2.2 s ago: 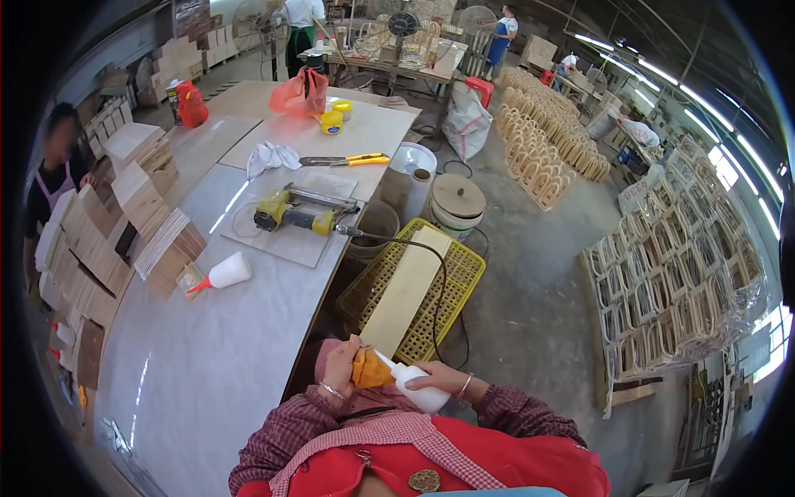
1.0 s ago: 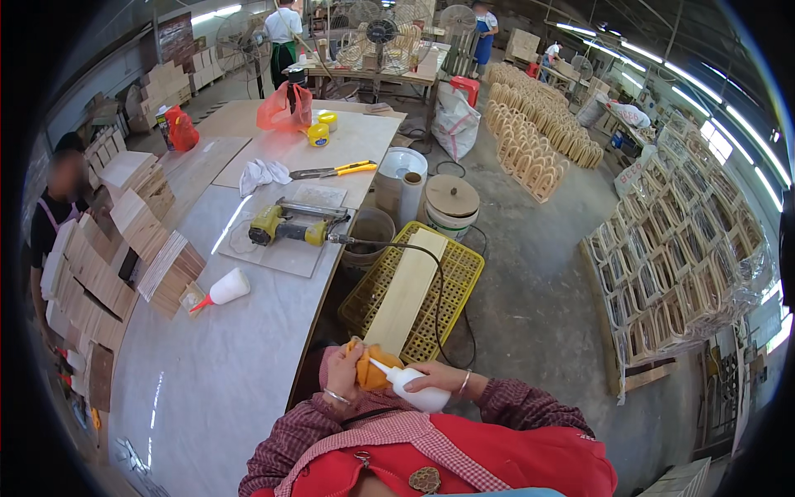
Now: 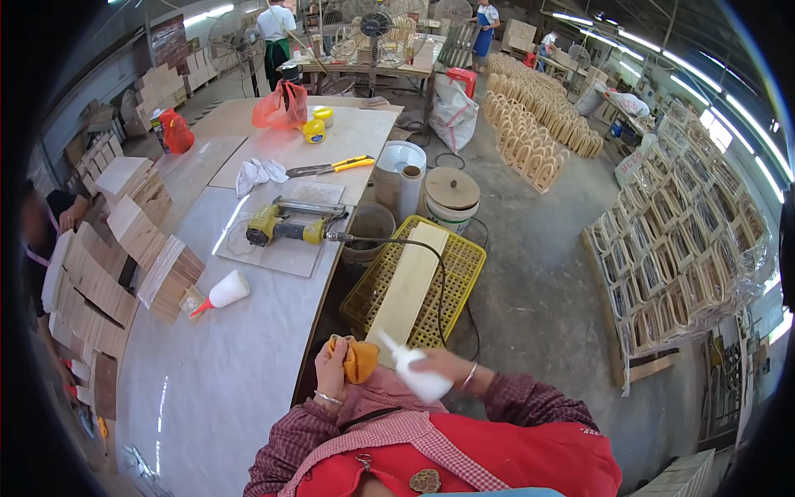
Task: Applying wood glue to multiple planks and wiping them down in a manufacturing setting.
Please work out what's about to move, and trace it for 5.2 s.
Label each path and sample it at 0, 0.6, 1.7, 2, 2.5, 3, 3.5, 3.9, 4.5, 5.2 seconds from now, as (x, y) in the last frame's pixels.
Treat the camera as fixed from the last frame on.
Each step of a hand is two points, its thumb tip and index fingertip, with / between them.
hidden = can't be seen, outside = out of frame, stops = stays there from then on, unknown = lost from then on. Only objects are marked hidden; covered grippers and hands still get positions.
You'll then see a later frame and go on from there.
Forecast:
white glue bottle with white nozzle: (420, 373) (573, 250) (411, 388) stops
orange cloth: (358, 359) (376, 368) (370, 363) (362, 366) (363, 372) (367, 376) (366, 367) stops
left hand: (345, 344)/(349, 340) (365, 353)/(366, 348) (363, 355)/(364, 346) (356, 352)/(358, 350) (352, 353)/(357, 351) (352, 359)/(356, 353) (361, 355)/(360, 348) (356, 352)/(355, 346) stops
right hand: (418, 362)/(412, 360) (583, 229)/(571, 231) (400, 387)/(395, 379) (393, 394)/(393, 377) (397, 399)/(399, 378) (402, 401)/(400, 377) unknown

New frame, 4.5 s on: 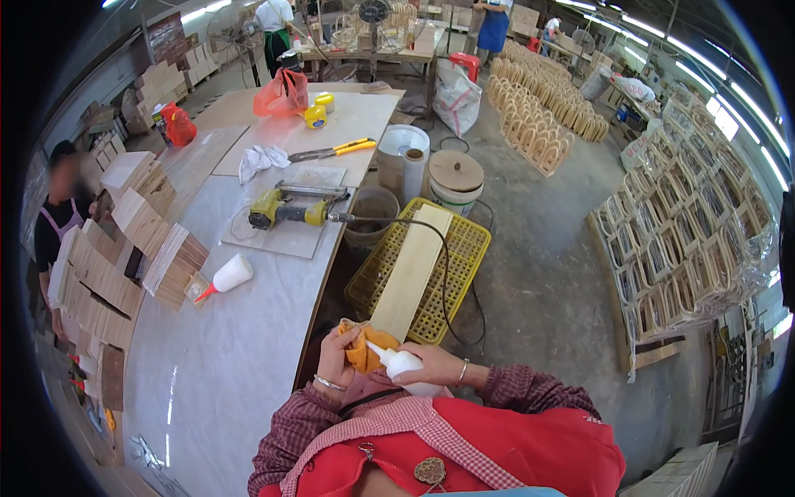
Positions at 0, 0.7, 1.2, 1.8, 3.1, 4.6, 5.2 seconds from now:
white glue bottle with white nozzle: (408, 369) (408, 370) (408, 373) (438, 342) (568, 255) (519, 301) (513, 309)
orange cloth: (368, 347) (368, 348) (365, 346) (362, 349) (366, 359) (382, 364) (381, 365)
left hand: (353, 331)/(356, 327) (353, 337)/(356, 329) (352, 338)/(353, 327) (343, 336)/(343, 326) (348, 339)/(353, 335) (362, 344)/(367, 343) (362, 346)/(366, 344)

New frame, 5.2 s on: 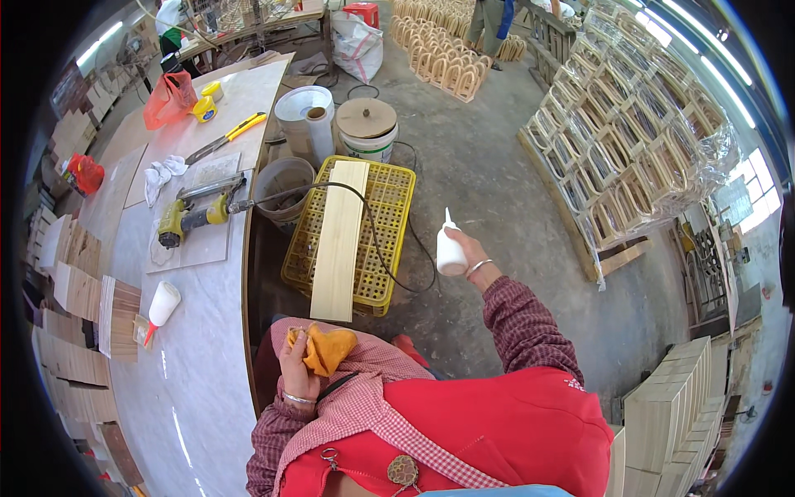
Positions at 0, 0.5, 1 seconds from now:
white glue bottle with white nozzle: (451, 248) (447, 257) (437, 271)

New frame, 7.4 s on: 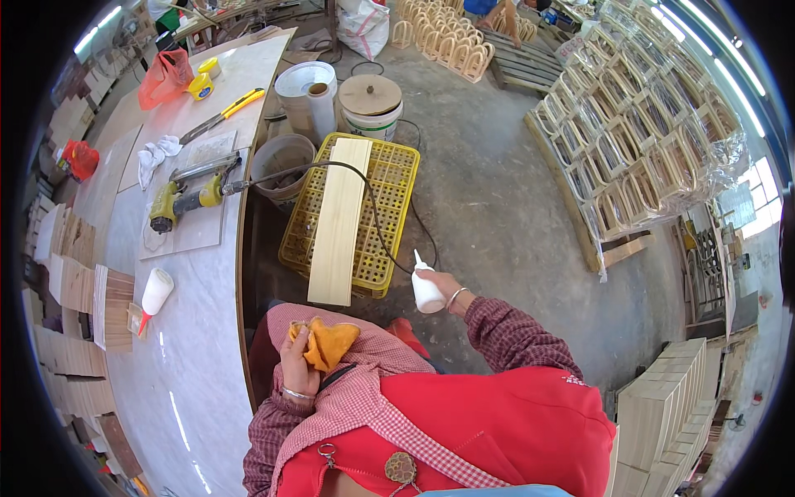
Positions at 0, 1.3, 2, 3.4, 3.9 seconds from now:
white glue bottle with white nozzle: (426, 287) (426, 287) hidden (317, 275) (145, 263)
orange cloth: (328, 342) (327, 341) (301, 311) (308, 362) (259, 398)
left hand: (302, 328)/(307, 325) (301, 328)/(308, 324) (279, 306)/(281, 297) (280, 348)/(284, 342) (231, 386)/(242, 380)

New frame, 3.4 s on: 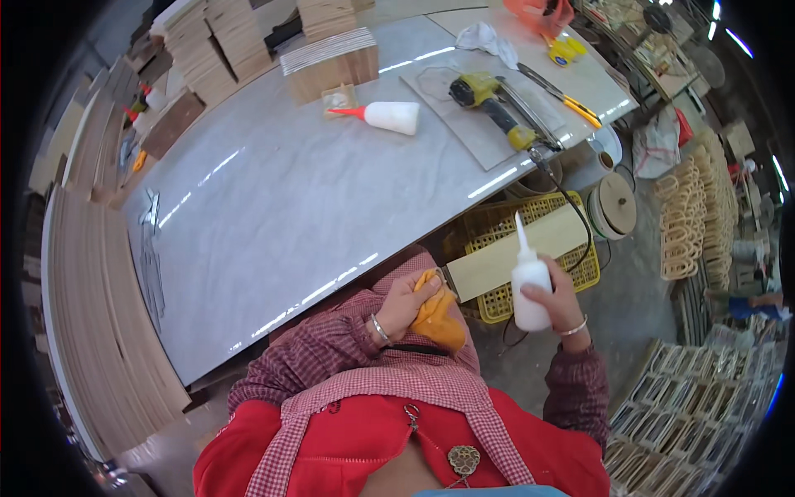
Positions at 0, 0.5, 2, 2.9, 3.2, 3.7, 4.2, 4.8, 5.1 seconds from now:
white glue bottle with white nozzle: (530, 290) (445, 101) (386, 93) stops
orange cloth: (437, 316) (380, 290) (378, 257) (362, 299) (315, 275) (363, 197) (340, 255) (444, 237) (390, 248)
left hand: (436, 283)/(441, 282) (371, 253)/(383, 262) (341, 233)/(348, 223) (345, 296)/(354, 287) (313, 286)/(322, 252) (350, 291)/(363, 223) (304, 267)/(336, 210) (406, 291)/(425, 244) (382, 277)/(393, 258)
right hand: (523, 293)/(526, 263) (439, 116)/(451, 83) (413, 262)/(406, 252) (391, 294)/(389, 248) (338, 319)/(325, 264) (372, 201)/(369, 177) (336, 267)/(335, 226) (438, 233)/(440, 206) (387, 254)/(385, 223)

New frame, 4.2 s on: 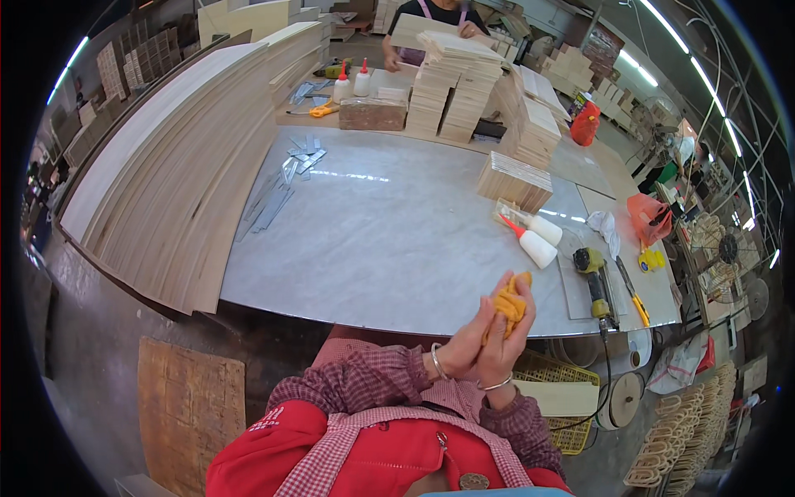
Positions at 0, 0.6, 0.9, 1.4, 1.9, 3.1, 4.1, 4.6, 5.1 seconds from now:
orange cloth: (508, 304) (550, 335) (514, 324) (420, 300) (379, 276) (571, 381) (594, 393) (545, 370) (554, 382)
left hand: (490, 296)/(511, 278) (525, 351)/(539, 333) (499, 339)/(505, 333) (409, 280)/(416, 293) (371, 292)/(377, 287) (563, 346)/(569, 336) (553, 312)/(576, 341) (545, 337)/(561, 357) (536, 388)/(543, 372)
right hand: (504, 309)/(518, 286) (550, 331)/(557, 316) (512, 326)/(521, 307) (422, 285)/(418, 274) (390, 251)/(385, 244) (574, 375)/(579, 371) (595, 386)/(605, 384) (541, 370)/(555, 357) (568, 379)/(568, 373)

